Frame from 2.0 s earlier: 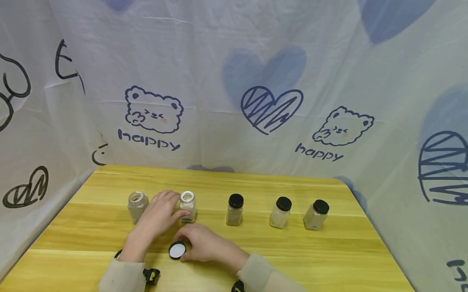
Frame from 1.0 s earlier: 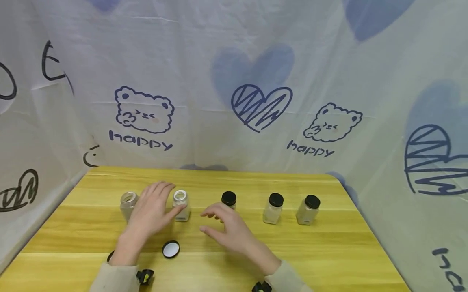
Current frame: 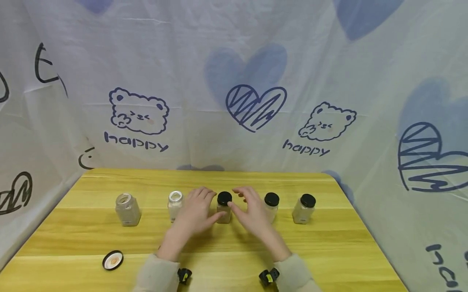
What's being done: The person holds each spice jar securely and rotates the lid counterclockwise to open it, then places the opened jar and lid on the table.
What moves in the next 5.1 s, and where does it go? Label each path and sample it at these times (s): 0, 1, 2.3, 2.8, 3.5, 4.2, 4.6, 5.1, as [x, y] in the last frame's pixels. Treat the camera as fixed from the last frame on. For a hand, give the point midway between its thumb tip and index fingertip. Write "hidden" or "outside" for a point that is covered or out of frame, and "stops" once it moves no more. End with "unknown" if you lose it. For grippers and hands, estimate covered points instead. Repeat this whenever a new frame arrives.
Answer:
right hand: [229, 194] [221, 195] stops

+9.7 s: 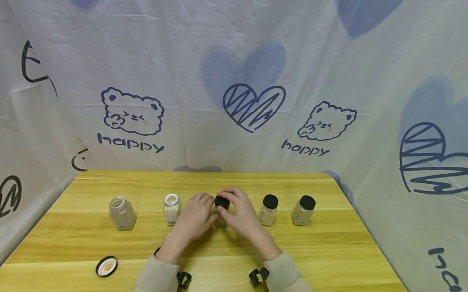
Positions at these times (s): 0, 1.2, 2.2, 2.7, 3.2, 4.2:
black jar lid with white liner: [222, 201] [231, 195] [225, 237] [221, 247] [217, 249] [215, 247]
left hand: [217, 204] [219, 205] [219, 205] [219, 205] [219, 205] [242, 196]
right hand: [217, 198] [226, 191] [224, 235] [220, 242] [218, 244] [262, 193]

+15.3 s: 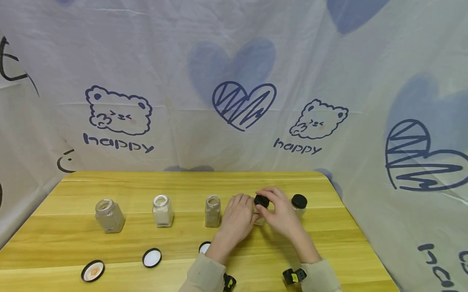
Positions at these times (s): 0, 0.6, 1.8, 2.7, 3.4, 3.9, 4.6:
black jar lid with white liner: [261, 200] [261, 202] [267, 208] [262, 243] [257, 245] stops
left hand: [255, 205] [255, 205] [256, 205] [255, 205] [255, 203] [264, 194] [296, 209]
right hand: [254, 197] [254, 197] [261, 204] [256, 239] [256, 233] [289, 198] [294, 194]

